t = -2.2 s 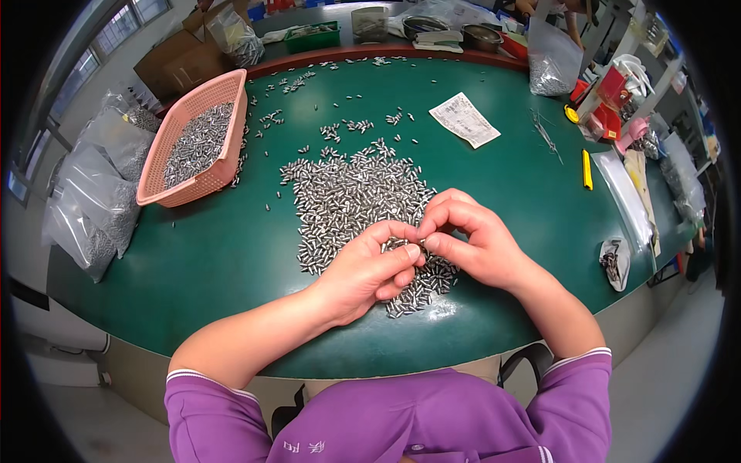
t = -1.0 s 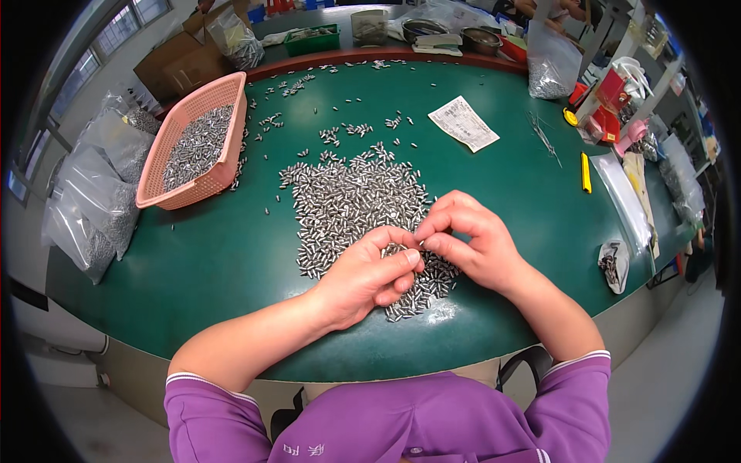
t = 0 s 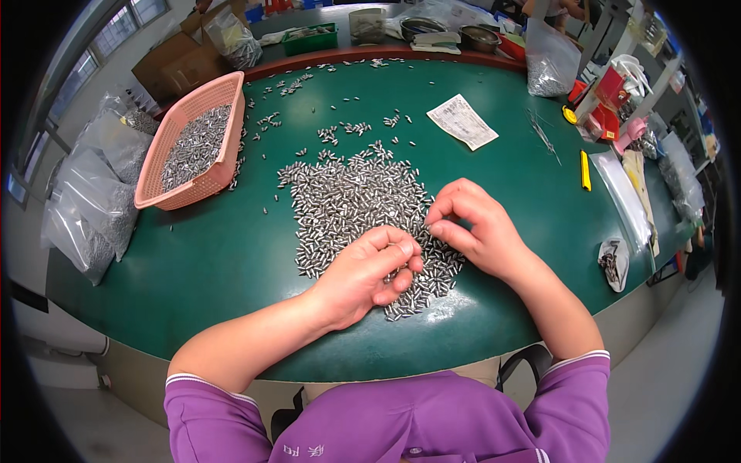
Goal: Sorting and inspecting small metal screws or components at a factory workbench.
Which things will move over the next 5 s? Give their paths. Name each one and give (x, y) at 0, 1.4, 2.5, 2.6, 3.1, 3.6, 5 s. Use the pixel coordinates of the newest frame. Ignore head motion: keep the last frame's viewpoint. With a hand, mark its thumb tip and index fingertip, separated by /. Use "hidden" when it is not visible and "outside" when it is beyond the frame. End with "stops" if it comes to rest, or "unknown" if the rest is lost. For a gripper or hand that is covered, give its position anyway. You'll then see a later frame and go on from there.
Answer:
handful of small metal parts: (393, 274) (390, 276) (390, 276) (390, 276) (391, 268) (392, 272) (375, 283)
left hand: (407, 241)/(414, 249) (413, 250)/(415, 241) (412, 249)/(415, 241) (414, 253)/(416, 242) (400, 241)/(414, 243) (407, 246)/(416, 243) (402, 256)/(402, 248)
right hand: (435, 230)/(435, 220) (422, 248)/(421, 246) (427, 237)/(419, 228) (422, 246)/(414, 236) (442, 217)/(437, 205) (441, 203)/(440, 199) (414, 257)/(414, 244)

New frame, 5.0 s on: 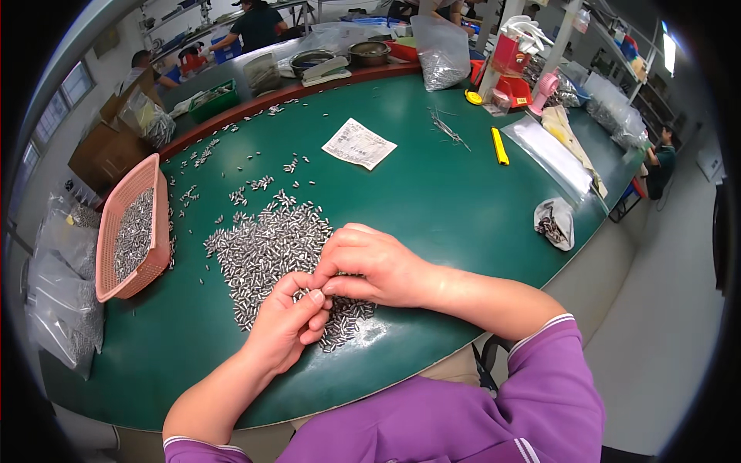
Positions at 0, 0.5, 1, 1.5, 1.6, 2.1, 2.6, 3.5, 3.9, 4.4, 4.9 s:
handful of small metal parts: (303, 322) (303, 307) (294, 307) (296, 306) (293, 307) (304, 305) (301, 303) (314, 303) (272, 274) (142, 232) hidden
left hand: (319, 292)/(319, 285) (294, 276)/(305, 286) (287, 275)/(299, 288) (287, 274)/(299, 287) (284, 276)/(296, 286) (301, 276)/(314, 281) (309, 280)/(311, 272) (311, 273)/(324, 275) (265, 248)/(272, 251) (146, 222)/(141, 219) (204, 256)/(195, 231)
right hand: (328, 290)/(324, 280) (328, 290)/(313, 279) (325, 291)/(315, 279) (327, 293)/(313, 282) (327, 293)/(310, 282) (340, 274)/(326, 265) (346, 272)/(328, 261) (346, 277)/(319, 268) (343, 256)/(329, 248) (349, 238)/(334, 223) (405, 200)/(394, 179)

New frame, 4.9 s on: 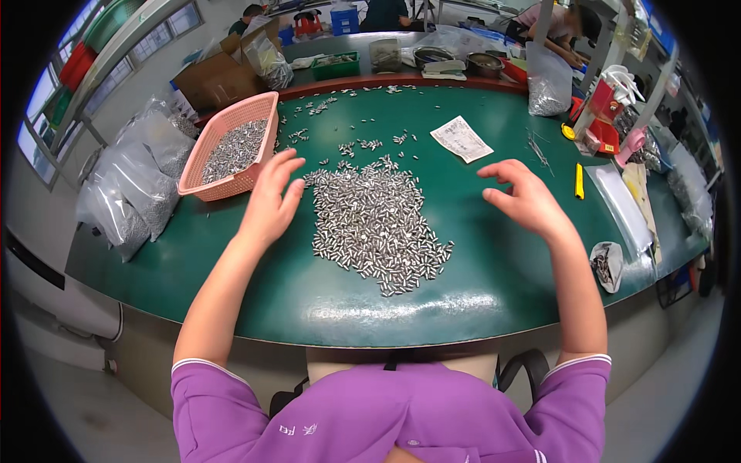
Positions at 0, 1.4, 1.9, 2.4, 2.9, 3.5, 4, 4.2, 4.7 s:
white printed paper slip: (461, 139) (499, 95) (447, 100) (477, 95) (464, 103) (488, 107) (485, 109) (518, 105) (433, 87)
right hand: (490, 194)/(485, 174) (515, 100)/(510, 94) (464, 102)/(453, 95) (497, 95)/(488, 83) (485, 102)/(475, 90) (509, 106)/(502, 96) (507, 113)/(499, 103) (529, 108)/(526, 103) (451, 91)/(442, 82)

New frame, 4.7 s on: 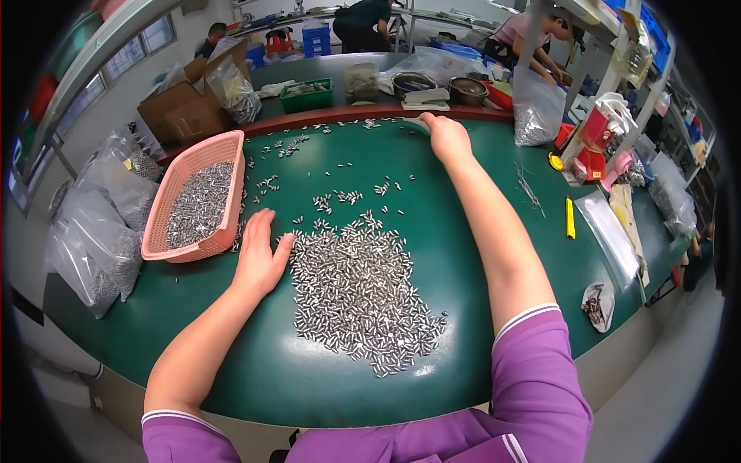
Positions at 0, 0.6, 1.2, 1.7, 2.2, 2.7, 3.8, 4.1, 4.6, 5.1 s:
white printed paper slip: (416, 124) (386, 118) (382, 132) (365, 122) (365, 117) (326, 129) (300, 131) (266, 150) (297, 201) (399, 131)
right hand: (434, 126)/(424, 115) (409, 122)/(399, 112) (402, 124)/(387, 119) (389, 120)/(378, 114) (386, 115)/(373, 107) (347, 125)/(338, 121) (319, 123)/(304, 117) (287, 143)/(278, 140) (325, 169)/(297, 175) (419, 125)/(410, 115)

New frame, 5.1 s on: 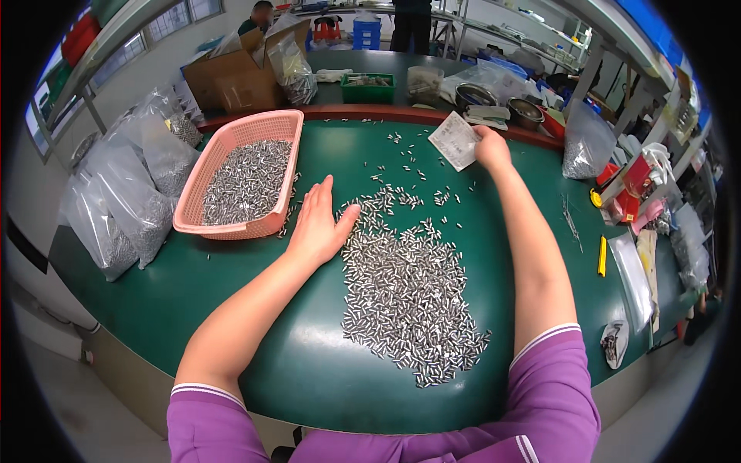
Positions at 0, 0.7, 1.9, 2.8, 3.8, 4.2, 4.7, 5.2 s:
white printed paper slip: (456, 141) (380, 191) (487, 227) stops
pile of small metal parts: (406, 294) (406, 294) (411, 303) (400, 318) (418, 307) (410, 299) (411, 296) (430, 291)
left hand: (355, 210)/(324, 178) (348, 184)/(344, 160) (358, 211)/(378, 202) (361, 207)/(381, 202) (395, 271)/(409, 242) (385, 252)/(389, 222) (385, 253)/(395, 225) (381, 248)/(391, 220)
right hand: (478, 140)/(470, 128) (398, 176)/(378, 169) (511, 219)/(508, 198) (388, 262)/(392, 259) (452, 364)/(442, 301) (419, 374)/(401, 328) (416, 320)/(398, 287) (384, 393)/(352, 370)

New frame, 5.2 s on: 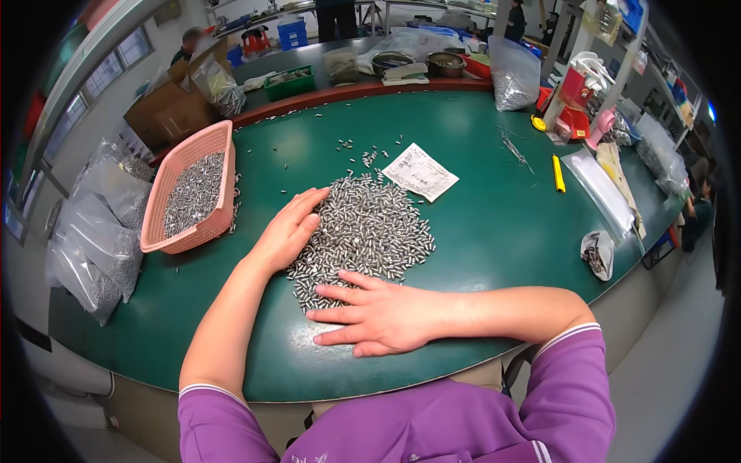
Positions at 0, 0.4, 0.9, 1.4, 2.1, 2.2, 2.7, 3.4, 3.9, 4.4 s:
left hand: (319, 217)/(324, 190) (313, 213)/(322, 190) (314, 209)/(324, 189) (280, 186)/(301, 176) (290, 195)/(280, 172) (280, 224)/(261, 210) (345, 323)/(355, 309) (393, 280)/(393, 276) (381, 253)/(394, 260) (385, 258)/(383, 259)
right hand: (356, 355)/(319, 338) (336, 294)/(304, 278) (449, 191)/(442, 170) (445, 247)/(442, 238) (443, 234)/(446, 229) (444, 232)/(449, 226) (426, 245)/(422, 235) (405, 281)/(401, 269) (434, 234)/(426, 218) (438, 237)/(434, 228)

